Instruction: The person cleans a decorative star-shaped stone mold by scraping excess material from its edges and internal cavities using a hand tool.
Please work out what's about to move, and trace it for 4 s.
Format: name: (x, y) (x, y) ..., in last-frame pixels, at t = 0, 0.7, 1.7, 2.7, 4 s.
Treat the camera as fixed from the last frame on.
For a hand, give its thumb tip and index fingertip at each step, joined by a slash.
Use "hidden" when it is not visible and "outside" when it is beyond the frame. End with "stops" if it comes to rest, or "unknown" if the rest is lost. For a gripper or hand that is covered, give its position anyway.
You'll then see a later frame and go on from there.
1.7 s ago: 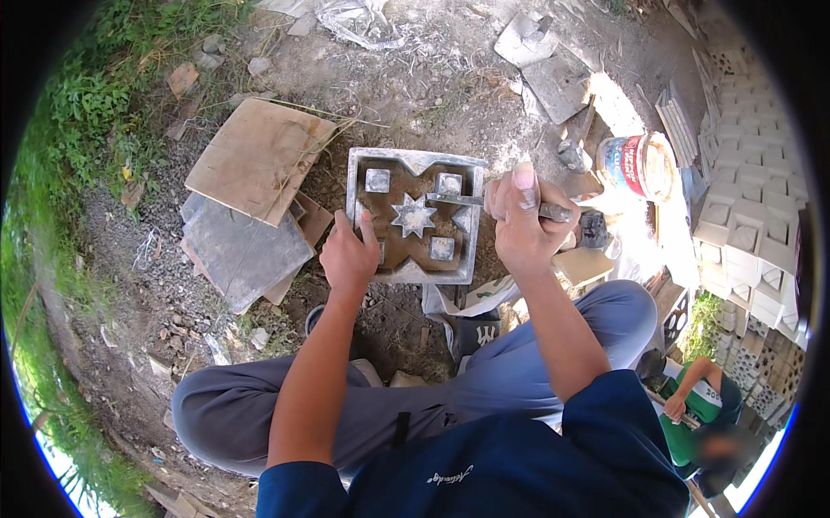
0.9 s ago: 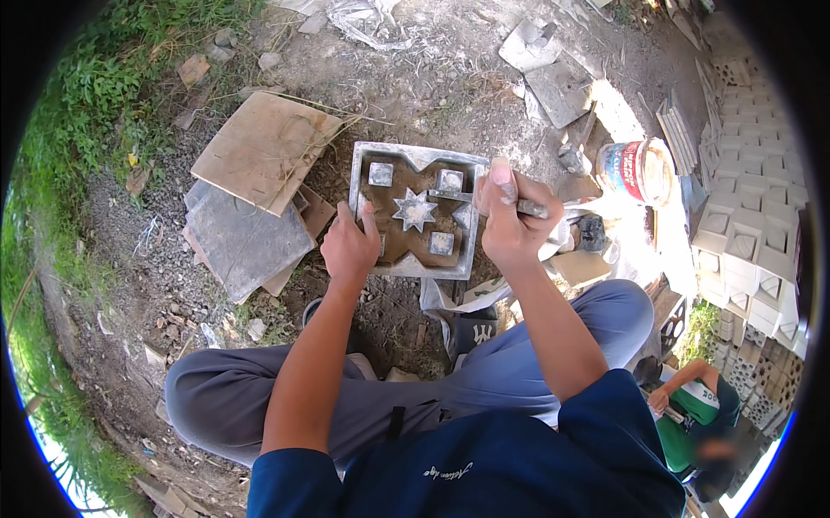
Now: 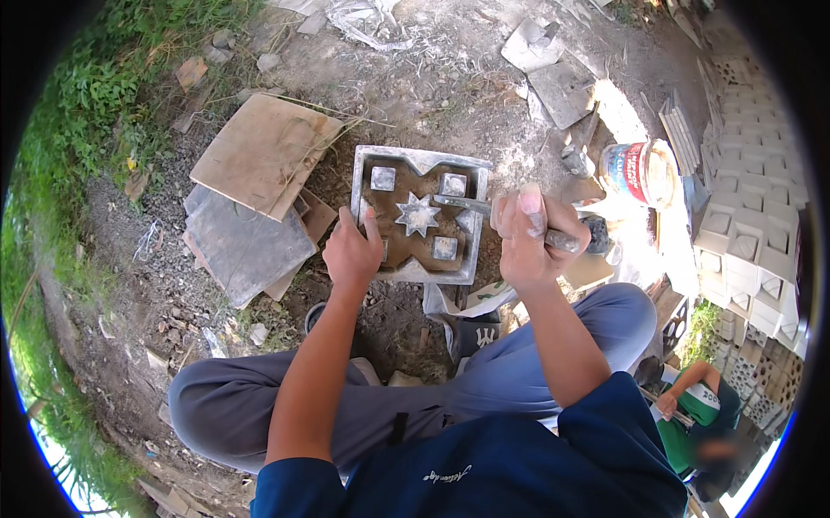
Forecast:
right hand: (517, 194)/(520, 232) (513, 180)/(512, 224) (511, 212)/(518, 247) (526, 202)/(526, 205) (520, 186)/(519, 224)

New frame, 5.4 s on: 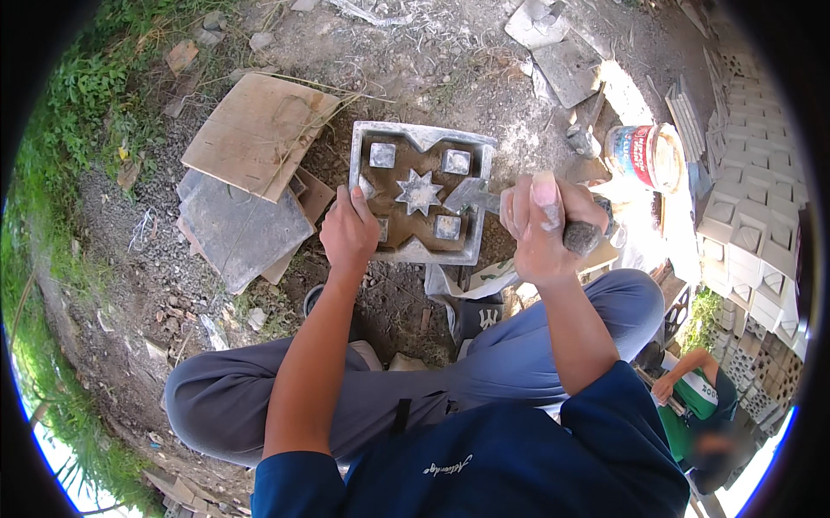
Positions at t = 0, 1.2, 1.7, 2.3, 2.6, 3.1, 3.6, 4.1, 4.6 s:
metal hand scraper with dark handle: (503, 206) (504, 198) (507, 206) (506, 206) (501, 197) (505, 186) (495, 184) stops
left hand: (360, 194)/(351, 205) (340, 193)/(345, 204) (341, 193)/(348, 204) (348, 187)/(353, 199) (345, 190)/(352, 203) (347, 186)/(352, 200) (396, 199)/(354, 189) (376, 197)/(355, 199) (381, 197)/(359, 199)
right hand: (522, 181)/(523, 218) (538, 175)/(533, 214) (531, 188)/(524, 227) (510, 186)/(515, 217) (508, 168)/(512, 206) (525, 167)/(522, 200) (499, 177)/(496, 185) (511, 177)/(502, 193) (512, 160)/(506, 179)

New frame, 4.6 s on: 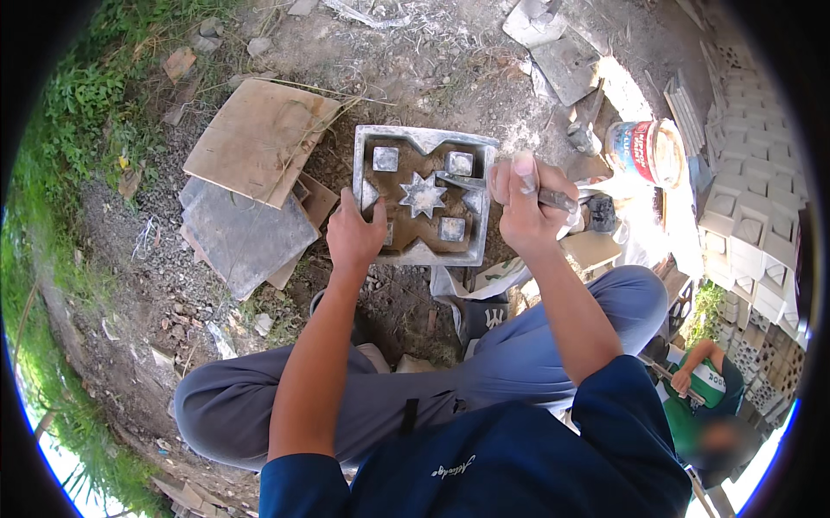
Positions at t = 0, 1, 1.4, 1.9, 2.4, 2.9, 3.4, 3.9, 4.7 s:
metal hand scraper with dark handle: (493, 185) (473, 183) (482, 153) (580, 159) (547, 152) (543, 143) (525, 128) (502, 140) (487, 133)
left hand: (381, 201)/(360, 203) (378, 203)/(356, 206) (375, 204)/(352, 205) (394, 209)/(367, 168) (385, 201)/(348, 163) stops
right hand: (511, 162)/(506, 182) (472, 147)/(473, 178) (517, 78)/(503, 131) (653, 89)/(625, 140) (591, 77)/(574, 120) (622, 81)/(557, 120) (595, 57)/(552, 102) (577, 114)/(526, 151) (549, 93)/(517, 143)

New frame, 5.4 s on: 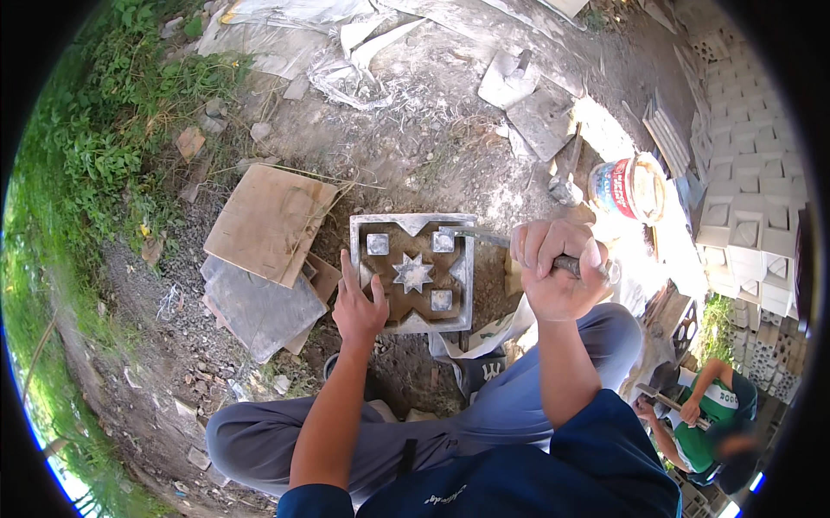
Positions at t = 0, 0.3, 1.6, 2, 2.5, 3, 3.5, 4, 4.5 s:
metal hand scraper with dark handle: (508, 243) (501, 227) (469, 224) (474, 231) (469, 221) (463, 219) (462, 220) (509, 227) (482, 252)
left hand: (374, 278)/(342, 250) (373, 285)/(344, 269) (406, 249)/(392, 207) stops
right hand: (598, 245)/(548, 276) (582, 243)/(538, 275) (513, 244)/(493, 264) (547, 258)/(505, 272) (543, 229)/(508, 259) (531, 227)/(503, 263) (519, 238)/(496, 265) (625, 235)/(571, 257) (598, 239)/(560, 279)

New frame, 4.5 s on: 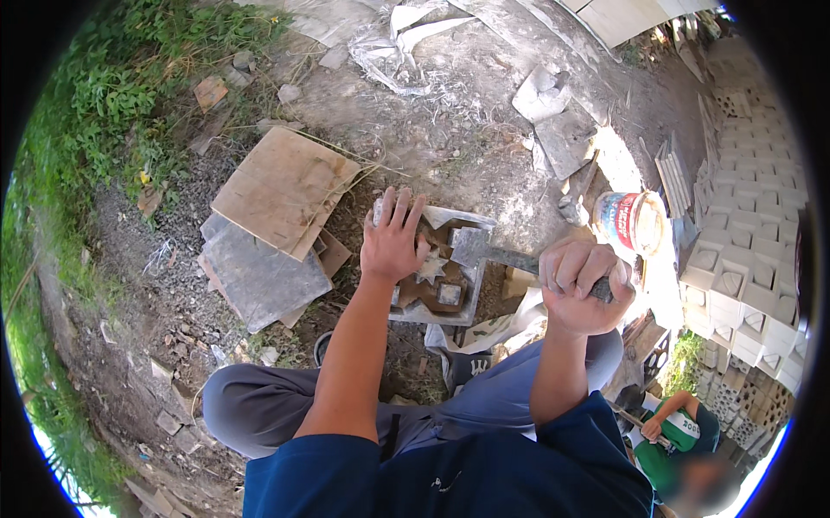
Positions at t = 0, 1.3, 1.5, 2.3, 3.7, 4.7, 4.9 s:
metal hand scraper with dark handle: (524, 262) (487, 242) (493, 251) (483, 244) (476, 252) (468, 245) (479, 247)
right hand: (624, 271)/(585, 296) (548, 250)/(521, 276) (549, 266)/(524, 292) (538, 250)/(507, 275) (546, 260)/(502, 288) (526, 263)/(485, 276) (556, 282)/(498, 285)

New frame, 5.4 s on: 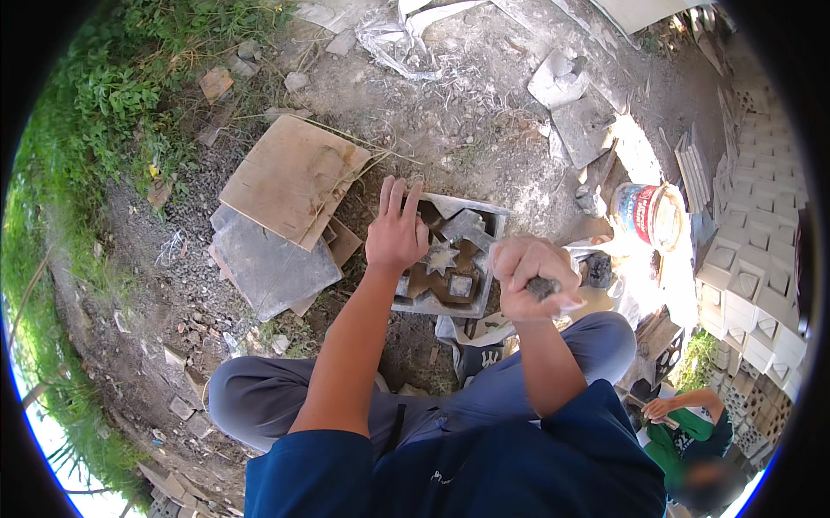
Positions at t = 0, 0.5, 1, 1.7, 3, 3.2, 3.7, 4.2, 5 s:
metal hand scraper with dark handle: (493, 247) (486, 253) (476, 237) (448, 227) (429, 240) (441, 230) (431, 235) (428, 234) (424, 238)
left hand: (416, 223)/(417, 186) (415, 225)/(417, 188) (403, 216)/(406, 180) (395, 204)/(390, 168) (408, 247)/(376, 209) (408, 246)/(378, 209) (399, 246)/(376, 209) (391, 247)/(377, 212) (397, 252)/(382, 213)
right hand: (573, 299)/(512, 284) (550, 288)/(502, 283) (534, 266)/(489, 261) (463, 191)/(458, 204) (439, 201)/(444, 215) (440, 196)/(442, 206) (433, 198)/(437, 211) (436, 201)/(438, 210) (451, 227)/(449, 227)

